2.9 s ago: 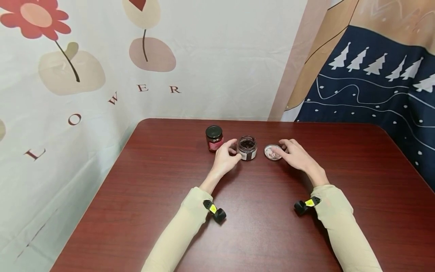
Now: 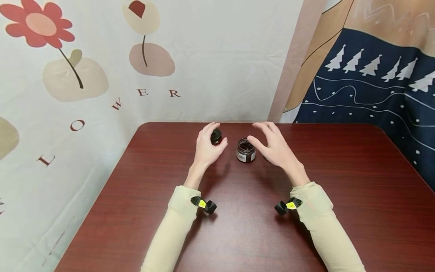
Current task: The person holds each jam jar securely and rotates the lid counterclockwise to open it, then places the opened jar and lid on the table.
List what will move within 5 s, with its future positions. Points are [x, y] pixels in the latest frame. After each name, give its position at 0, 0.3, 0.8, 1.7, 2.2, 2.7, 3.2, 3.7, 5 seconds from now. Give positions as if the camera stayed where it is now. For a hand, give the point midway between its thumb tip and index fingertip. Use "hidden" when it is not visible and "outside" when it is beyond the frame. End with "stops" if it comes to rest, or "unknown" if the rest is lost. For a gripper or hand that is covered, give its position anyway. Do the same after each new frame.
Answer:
left hand: [217, 131] [214, 131] [210, 130] [208, 133] [207, 136] [206, 138] [206, 139] [207, 142] [213, 148]
right hand: [245, 132] [238, 135] [229, 133] [218, 130] [212, 129] [206, 130] [204, 132] [204, 134] [205, 140]

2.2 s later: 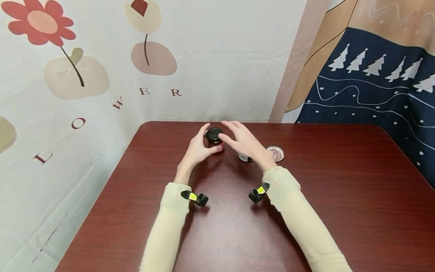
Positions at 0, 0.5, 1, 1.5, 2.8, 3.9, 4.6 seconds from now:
jam jar with red label: [215, 143] [215, 142] [214, 142] [215, 143] [215, 145] [222, 144] [229, 143]
black jar lid: [215, 134] [214, 134] [215, 134] [215, 135] [215, 138] [222, 135] [228, 134]
left hand: [209, 135] [208, 137] [208, 138] [208, 141] [214, 148] [220, 147] [228, 147]
right hand: [214, 128] [208, 130] [206, 132] [206, 133] [206, 140] [212, 137] [219, 137]

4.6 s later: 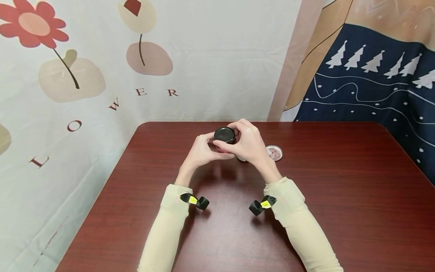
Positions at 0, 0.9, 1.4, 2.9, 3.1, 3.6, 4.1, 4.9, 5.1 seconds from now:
jam jar with red label: [223, 144] [232, 145] [239, 147] [257, 155] [258, 156] [256, 154] [257, 157] stops
black jar lid: [224, 134] [234, 134] [241, 135] [262, 145] [264, 144] [265, 144] [266, 148] stops
left hand: [225, 147] [233, 148] [240, 150] [258, 162] [258, 161] [254, 160] [255, 161] stops
right hand: [215, 137] [225, 136] [233, 138] [255, 147] [256, 147] [254, 144] [256, 149] [254, 151] [254, 151]

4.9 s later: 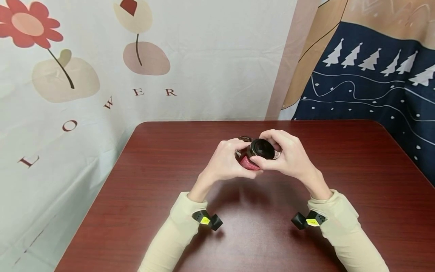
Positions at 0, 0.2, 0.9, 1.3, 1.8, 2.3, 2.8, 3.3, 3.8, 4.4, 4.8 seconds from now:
left hand: [253, 162] [253, 164] [251, 172] [250, 175] [254, 166] [253, 160] [253, 159] [253, 161] [254, 164] [254, 170] [254, 175]

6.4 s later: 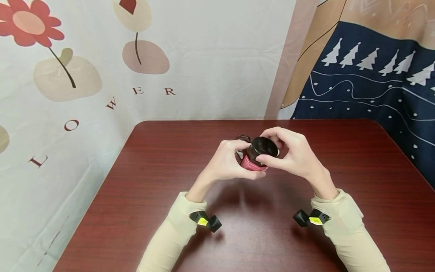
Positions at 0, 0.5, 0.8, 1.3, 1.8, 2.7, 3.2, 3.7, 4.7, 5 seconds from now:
left hand: [254, 166] [253, 173] [253, 176] [254, 170] [253, 161] [254, 164] [254, 169] stops

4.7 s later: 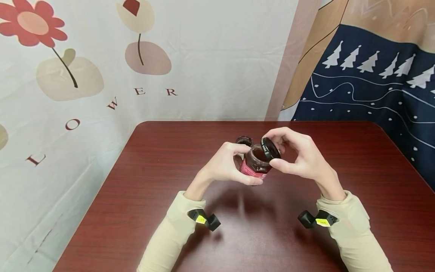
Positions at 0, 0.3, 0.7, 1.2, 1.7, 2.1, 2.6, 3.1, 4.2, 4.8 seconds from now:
jam jar with red label: [256, 162] [256, 160] [256, 158] [254, 156] [252, 154] [250, 152] [248, 151] [247, 150] [249, 154] [245, 157]
black jar lid: [271, 150] [272, 146] [275, 141] [273, 140] [272, 141] [272, 143] [275, 146] [277, 149] [273, 155] [273, 157]
left hand: [253, 174] [253, 171] [254, 169] [253, 165] [251, 162] [250, 161] [247, 160] [245, 158] [246, 162] [242, 165]
right hand: [262, 149] [264, 147] [268, 140] [268, 142] [267, 143] [266, 145] [268, 146] [271, 149] [268, 156] [268, 159]

